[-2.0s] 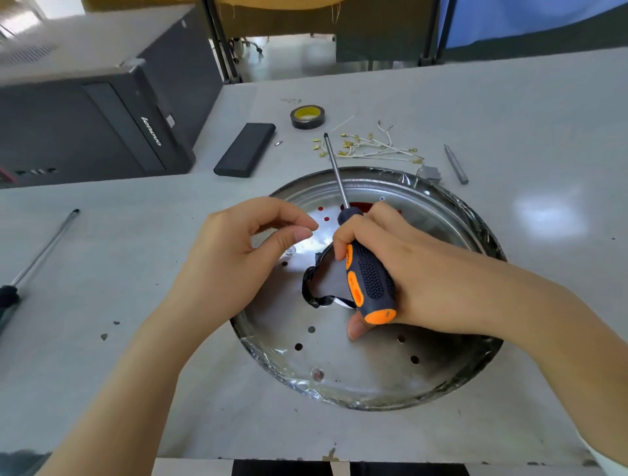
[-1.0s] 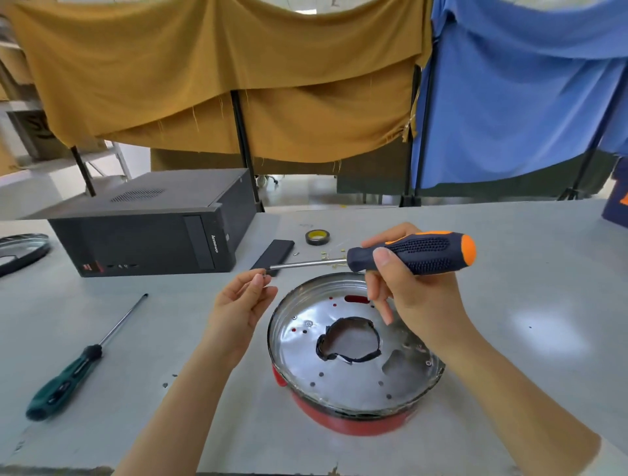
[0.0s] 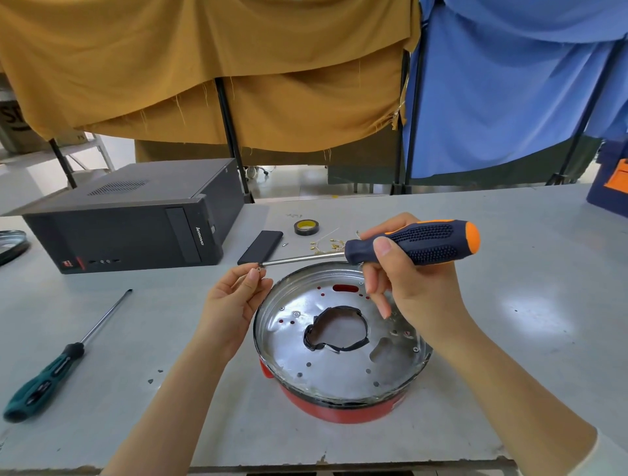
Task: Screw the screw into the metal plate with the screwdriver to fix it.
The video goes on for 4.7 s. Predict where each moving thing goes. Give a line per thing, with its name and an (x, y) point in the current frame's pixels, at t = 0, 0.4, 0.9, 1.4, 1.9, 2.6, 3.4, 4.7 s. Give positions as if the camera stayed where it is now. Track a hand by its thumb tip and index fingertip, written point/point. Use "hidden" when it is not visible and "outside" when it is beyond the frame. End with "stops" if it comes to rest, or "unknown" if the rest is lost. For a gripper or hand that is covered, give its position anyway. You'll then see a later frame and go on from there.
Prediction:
orange and navy screwdriver: (388, 248) (391, 250) (397, 247) (404, 239) (407, 222) (409, 217) (394, 214) (315, 215)
round metal plate with red base: (341, 340) (341, 340) (341, 340) (341, 340) (341, 340) (344, 332) (350, 330) (363, 333)
small dark screw: (261, 265) (262, 269) (266, 277) (272, 276) (283, 283) (300, 285) (305, 334) (286, 341)
left hand: (255, 272)/(262, 269) (256, 273)/(261, 269) (262, 282)/(266, 274) (269, 281)/(271, 273) (281, 289)/(280, 267) (269, 342)/(257, 289) (279, 344)/(291, 297) (287, 333)/(288, 288)
right hand: (372, 238)/(364, 243) (376, 239)/(368, 248) (386, 228)/(382, 274) (395, 214)/(379, 237) (387, 201)/(392, 234) (383, 197)/(393, 224) (368, 194)/(393, 226) (285, 205)/(314, 225)

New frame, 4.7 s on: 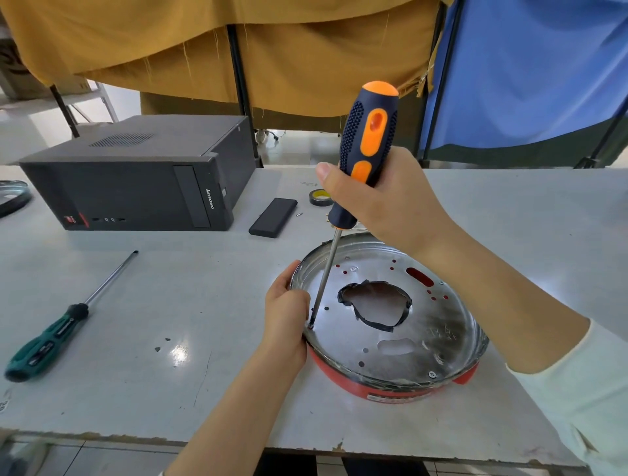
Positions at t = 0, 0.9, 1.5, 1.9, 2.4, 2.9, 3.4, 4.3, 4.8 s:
orange and navy screwdriver: (354, 182) (320, 184) (318, 188) (325, 188) (330, 188) (323, 189) (314, 186) (318, 190) (324, 191)
left hand: (304, 311)/(306, 263) (310, 310)/(311, 261) (310, 310)/(311, 264) (307, 303)/(312, 263) (311, 282)/(325, 261) (312, 283)/(329, 261) (313, 284)/(328, 264) (311, 285)/(329, 264) (309, 296)/(324, 267)
right hand: (320, 167)/(351, 194) (308, 166)/(291, 144) (302, 180)/(282, 149) (304, 172)/(299, 147) (291, 182)/(297, 166) (292, 150)/(302, 153) (287, 135)/(285, 133) (279, 138)/(295, 139) (284, 149)/(318, 134)

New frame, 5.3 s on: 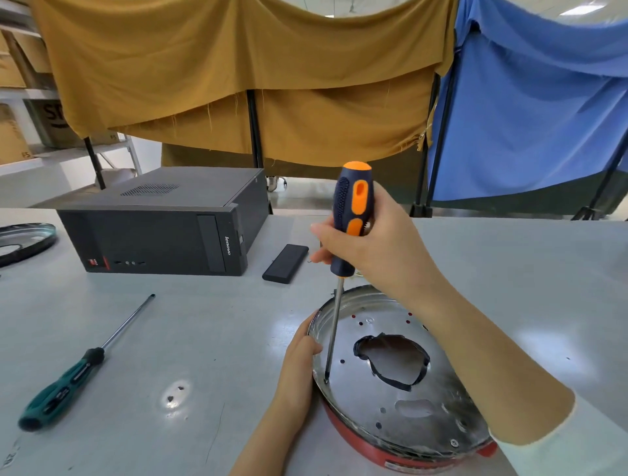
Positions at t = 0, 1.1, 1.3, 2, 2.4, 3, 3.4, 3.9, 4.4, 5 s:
orange and navy screwdriver: (345, 249) (340, 249) (345, 252) (331, 254) (343, 260) (350, 255) (334, 251) (331, 248) (344, 251) (332, 250)
right hand: (312, 224)/(335, 210) (305, 216)/(322, 225) (310, 208)/(332, 216) (293, 207)/(318, 216) (306, 225)/(316, 231) (318, 217)/(313, 214) (293, 208)/(300, 205) (290, 200)/(305, 208) (313, 193)/(331, 207) (293, 203)/(307, 209)

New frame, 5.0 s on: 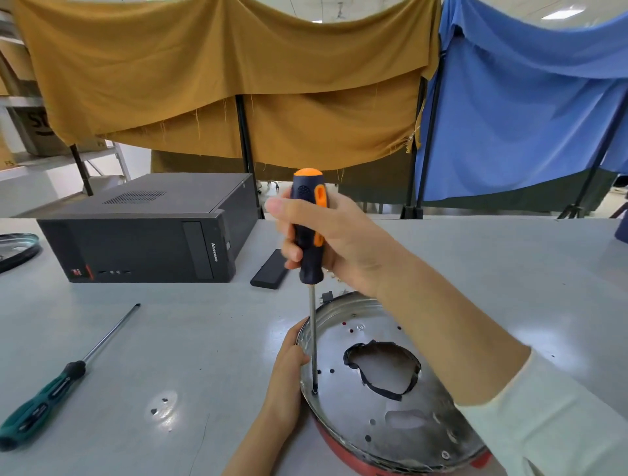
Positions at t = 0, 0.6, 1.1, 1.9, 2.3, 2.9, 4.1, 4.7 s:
right hand: (270, 209)/(284, 215) (277, 205)/(289, 222) (284, 206)/(301, 214) (287, 208)/(296, 218) (279, 199)/(295, 213) (265, 215)/(281, 225) (270, 229)/(288, 240) (272, 217)/(295, 229)

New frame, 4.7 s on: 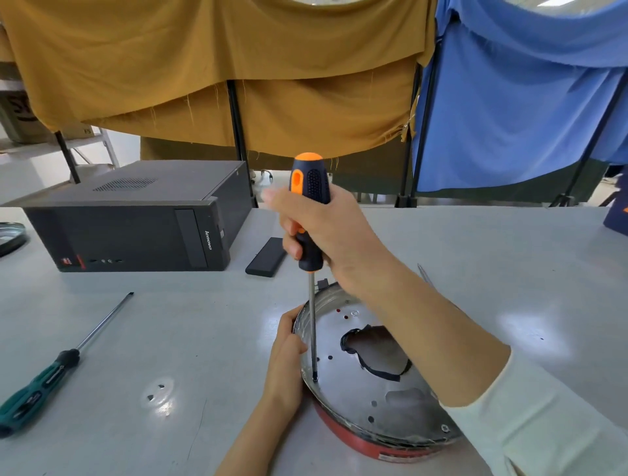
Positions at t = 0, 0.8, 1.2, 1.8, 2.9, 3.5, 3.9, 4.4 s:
right hand: (267, 201)/(291, 213) (266, 210)/(281, 224) (286, 193)/(303, 212) (280, 204)/(304, 219) (254, 212)/(289, 224) (259, 198)/(247, 203) (277, 192)/(301, 211) (267, 199)/(289, 212)

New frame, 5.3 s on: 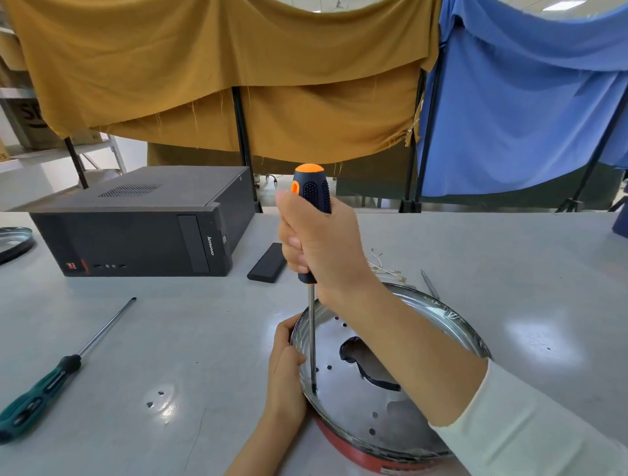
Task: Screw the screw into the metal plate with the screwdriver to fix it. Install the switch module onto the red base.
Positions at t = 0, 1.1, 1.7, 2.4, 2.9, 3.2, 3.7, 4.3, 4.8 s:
orange and navy screwdriver: (308, 260) (363, 237) (482, 318) (469, 323) stops
round metal plate with red base: (391, 377) (383, 369) (360, 364) (359, 364) (338, 298) (329, 296) (356, 399) (356, 397) (362, 394)
left hand: (307, 352)/(314, 322) (306, 344)/(309, 318) (279, 344)/(297, 315) (274, 320)/(287, 317) (256, 294)/(257, 245) (244, 322)/(251, 272) (278, 357)/(275, 327) (301, 314)/(309, 302) (302, 313)/(313, 300)
right hand: (276, 206)/(300, 219) (334, 181)/(368, 240) (496, 348)/(464, 321) (437, 308)/(436, 312) (409, 282)/(414, 265) (458, 259)/(402, 273) (415, 342)/(406, 316) (391, 317)/(380, 300) (395, 317)/(388, 302)

